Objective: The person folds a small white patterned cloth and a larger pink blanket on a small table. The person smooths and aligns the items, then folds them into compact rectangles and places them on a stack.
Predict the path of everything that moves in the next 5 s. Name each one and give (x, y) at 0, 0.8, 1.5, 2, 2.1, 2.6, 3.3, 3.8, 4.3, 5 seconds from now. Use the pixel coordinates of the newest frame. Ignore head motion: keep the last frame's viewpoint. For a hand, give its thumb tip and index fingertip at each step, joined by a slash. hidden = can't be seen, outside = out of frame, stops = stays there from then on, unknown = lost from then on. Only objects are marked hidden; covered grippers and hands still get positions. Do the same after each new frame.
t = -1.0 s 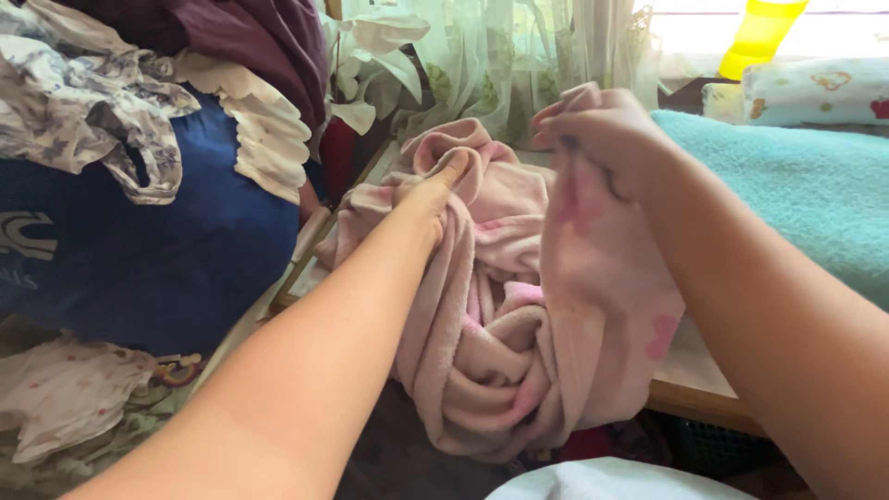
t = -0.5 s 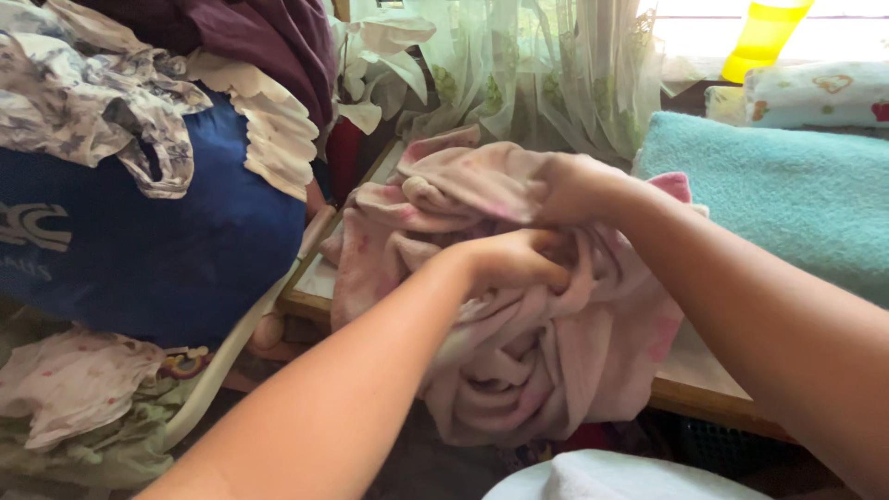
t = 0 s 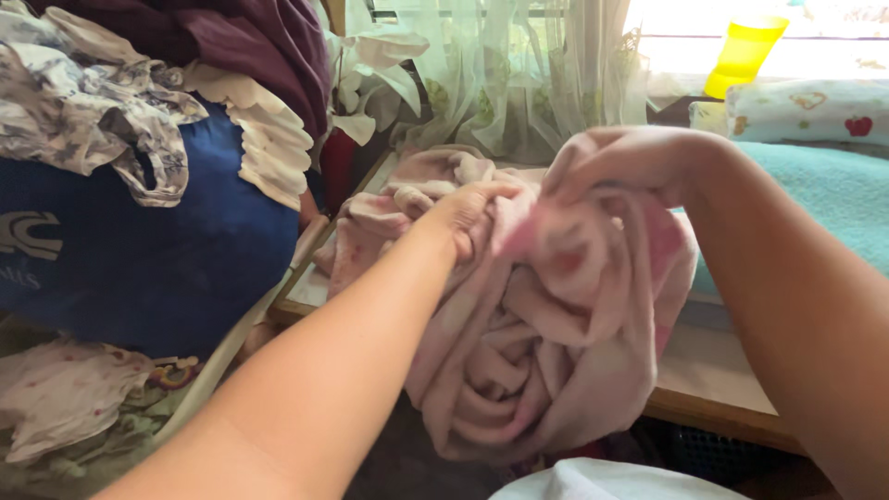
pink floral blanket: (514, 299) (505, 308) (509, 312) (519, 309) (514, 302) (516, 302) (517, 295) (514, 304) (488, 303) (504, 298)
left hand: (517, 187)/(522, 188) (529, 250)/(534, 246) (463, 169)/(457, 177) (471, 150)/(461, 153) (509, 174)/(486, 154) (441, 169)/(435, 126) (475, 118)/(486, 107) (415, 155)/(400, 163) (380, 140)/(389, 143) (464, 158)/(480, 166)
right hand: (575, 174)/(562, 178) (524, 200)/(533, 202) (511, 191)/(490, 153) (534, 200)/(527, 187) (515, 169)/(520, 167) (546, 184)/(514, 168) (567, 149)/(552, 102) (581, 133)/(582, 134) (475, 90)/(470, 93) (509, 141)/(503, 134)

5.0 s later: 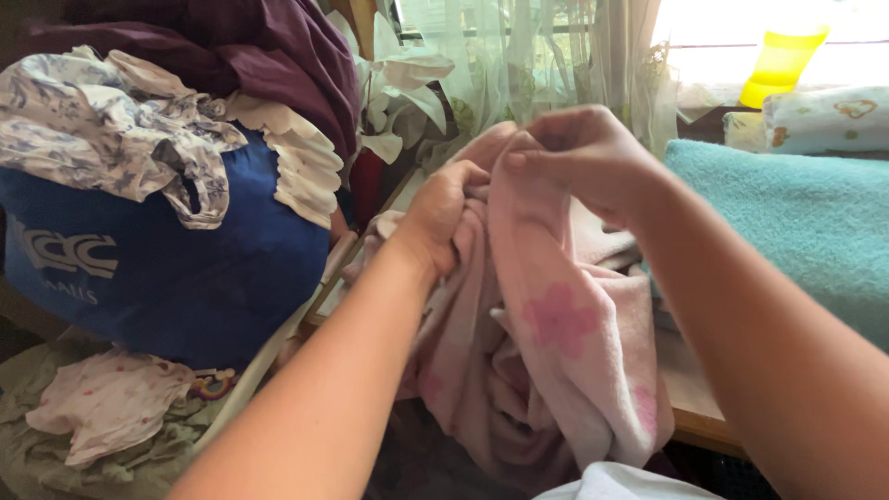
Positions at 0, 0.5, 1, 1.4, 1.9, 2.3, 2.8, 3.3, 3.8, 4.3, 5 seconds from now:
pink floral blanket: (521, 312) (531, 308) (531, 311) (549, 285) (502, 255) (547, 311) (579, 314) (581, 280) (582, 310) (616, 309) (621, 272)
left hand: (480, 174)/(495, 181) (468, 193)/(511, 187) (499, 189)/(489, 165) (600, 303)/(577, 284) (483, 85)/(458, 83) unknown
right hand: (522, 157)/(516, 150) (569, 146)/(560, 138) (571, 120)/(574, 117) (650, 40)/(653, 49) (709, 62)/(703, 58) (818, 44)/(810, 43) (830, 80)/(836, 80) outside (874, 153)/(874, 150) outside outside

